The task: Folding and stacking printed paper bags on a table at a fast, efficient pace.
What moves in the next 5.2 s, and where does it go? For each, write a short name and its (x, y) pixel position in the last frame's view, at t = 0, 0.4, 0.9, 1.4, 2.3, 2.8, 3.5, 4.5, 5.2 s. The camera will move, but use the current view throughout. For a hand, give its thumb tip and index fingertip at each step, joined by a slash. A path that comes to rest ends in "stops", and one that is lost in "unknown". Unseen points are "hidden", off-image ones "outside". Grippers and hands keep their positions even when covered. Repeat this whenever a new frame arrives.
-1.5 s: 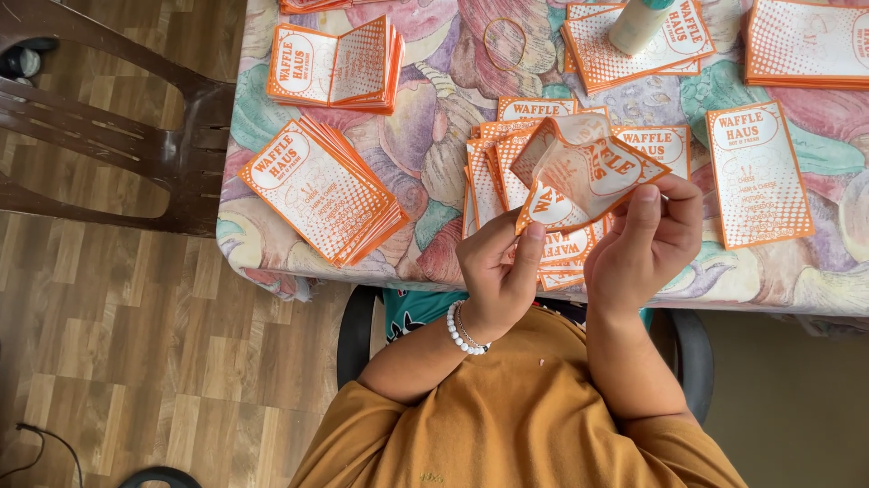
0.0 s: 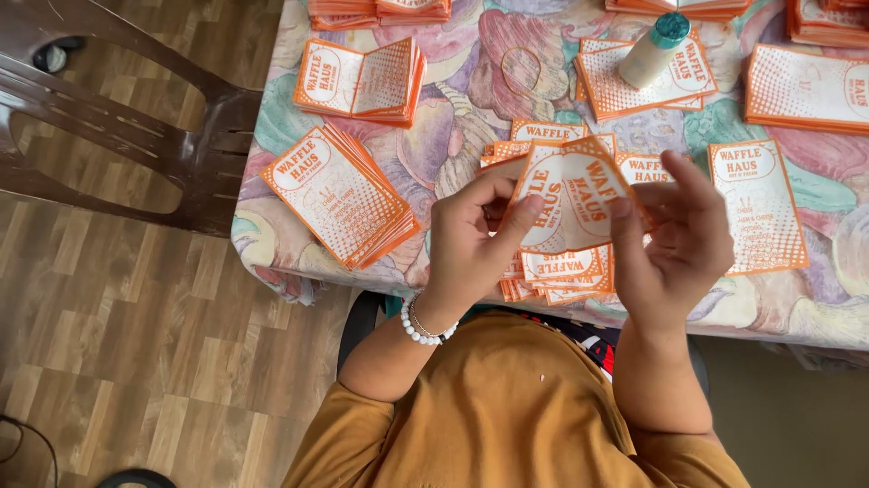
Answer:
orange and white Waffle Haus paper bag: (591, 190) (591, 194) (574, 185) (583, 198) (579, 163) (547, 159) (553, 167) (572, 227) (550, 224)
orange and white Waffle Haus paper bag: (538, 197) (530, 200) (530, 185) (559, 189) (568, 174) (539, 168) (537, 172) (500, 234) (523, 244)
left hand: (539, 201)/(522, 220) (526, 209)/(504, 231) (528, 212)/(509, 228) (566, 247)/(553, 221) (565, 225)/(568, 218) (571, 220)/(573, 222) (573, 228)/(574, 225) (502, 251)/(492, 259) (538, 292)/(529, 301)
right hand: (621, 200)/(665, 162) (626, 192)/(683, 157) (613, 198)/(672, 152) (606, 209)/(602, 210) (587, 214)/(590, 216) (589, 217)/(585, 225) (617, 221)/(607, 228) (652, 214)/(676, 189) (586, 222)/(572, 195)

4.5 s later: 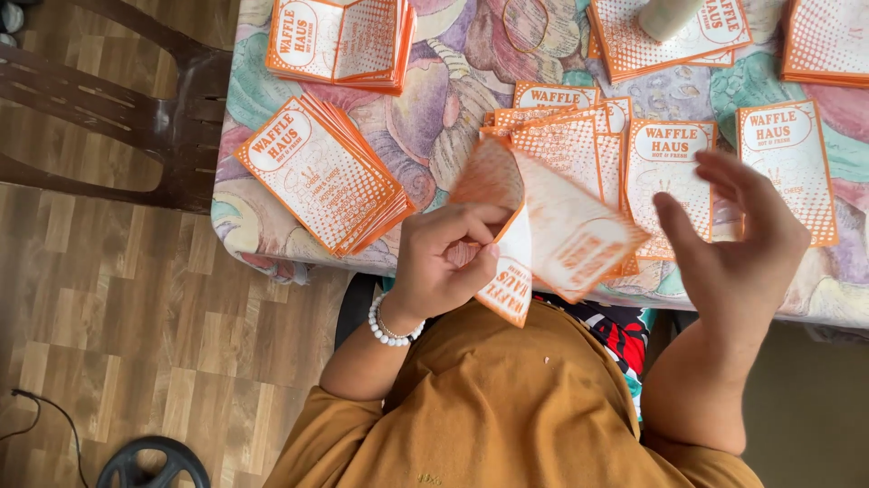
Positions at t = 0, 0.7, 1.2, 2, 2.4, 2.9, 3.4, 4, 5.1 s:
orange and white Waffle Haus paper bag: (577, 230) (549, 216) (556, 139) stops
orange and white Waffle Haus paper bag: (496, 224) (521, 236) (541, 244) (540, 234) (548, 263) (498, 242) (501, 240) (508, 231) (509, 212)
orange and white Waffle Haus paper bag: hidden hidden (569, 259) (555, 262) (573, 262) (609, 236) (625, 246) (633, 238) (656, 208)
left hand: (498, 244)/(488, 251) (538, 285)/(528, 294) (542, 311)/(525, 274) (562, 259)/(556, 258) (546, 251)/(542, 258) (443, 219)/(440, 218) (431, 212)/(427, 206) (436, 210)/(431, 204) (433, 206)/(427, 204)
right hand: (666, 194)/(695, 167) (593, 206)/(577, 176) (604, 216)/(603, 219) (579, 253)/(569, 236) (599, 234)/(595, 232) (692, 199)/(685, 234) (709, 198)/(704, 228) (725, 197)/(717, 228) (756, 194)/(738, 226)

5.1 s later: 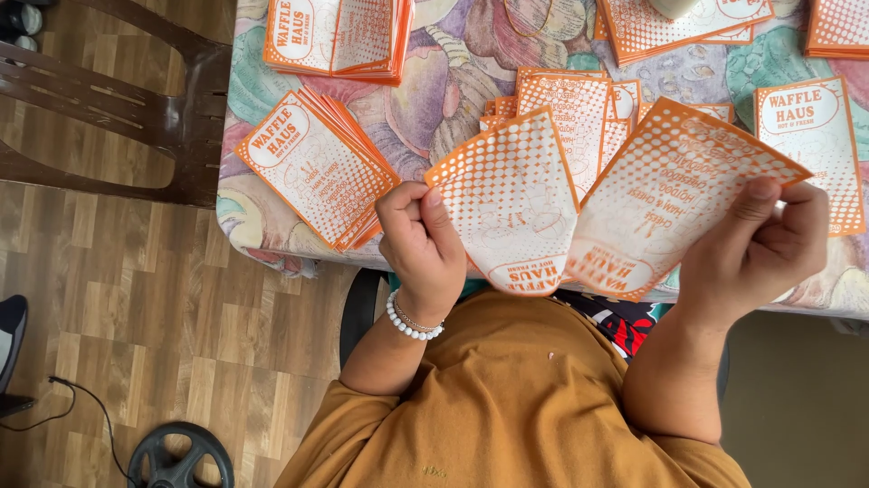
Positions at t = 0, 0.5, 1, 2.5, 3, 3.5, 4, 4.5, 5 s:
orange and white Waffle Haus paper bag: (509, 203) (498, 187) (566, 259) (551, 246) (567, 156) (540, 188) (520, 206) hidden hidden
orange and white Waffle Haus paper bag: (665, 197) (640, 194) (592, 209) (589, 290) hidden hidden hidden hidden hidden
loose pile of Waffle Haus paper bags: (557, 156) (557, 156) (557, 156) (557, 156) (557, 156) (549, 156) (536, 158) (514, 204) (482, 183)
left hand: (430, 198)/(424, 196) (459, 219)/(458, 211) (580, 233)/(595, 220) (638, 233)/(637, 162) (524, 192)/(467, 140) (527, 200)/(482, 150) (500, 203)/(471, 173) (478, 221)/(471, 216) (448, 253)/(449, 203)
right hand: (773, 181)/(754, 215) (739, 166)/(721, 196) (644, 202)/(658, 175) (605, 256)/(609, 190) (619, 189)/(662, 125) (555, 207)/(590, 167) (544, 205)/(592, 142) (567, 167)/(578, 125) (620, 161)/(594, 140)

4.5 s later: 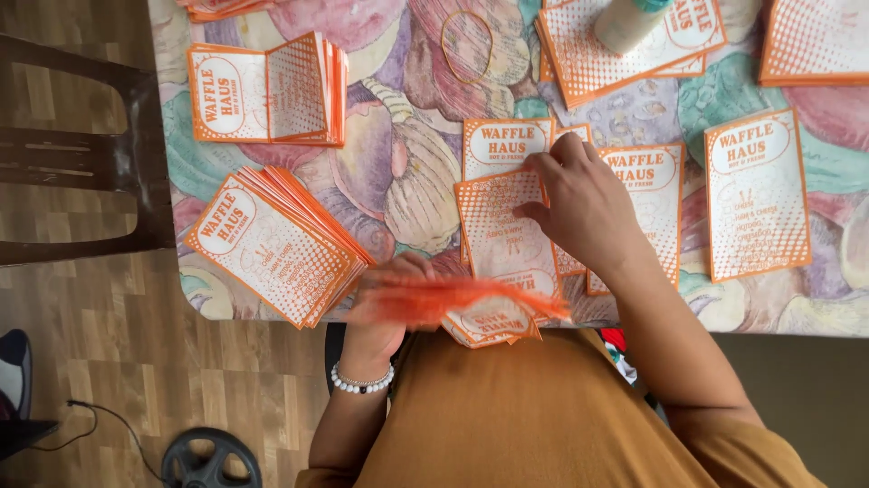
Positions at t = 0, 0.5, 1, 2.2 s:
loose pile of Waffle Haus paper bags: (462, 305) (419, 339) (388, 326) (492, 286)
left hand: (436, 295)/(431, 283) (401, 366)/(399, 308) (357, 333)/(371, 302) (416, 317)/(462, 233)
right hand: (525, 212)/(533, 170) (553, 291)/(532, 249) (573, 273)/(579, 202) (497, 240)/(500, 221)

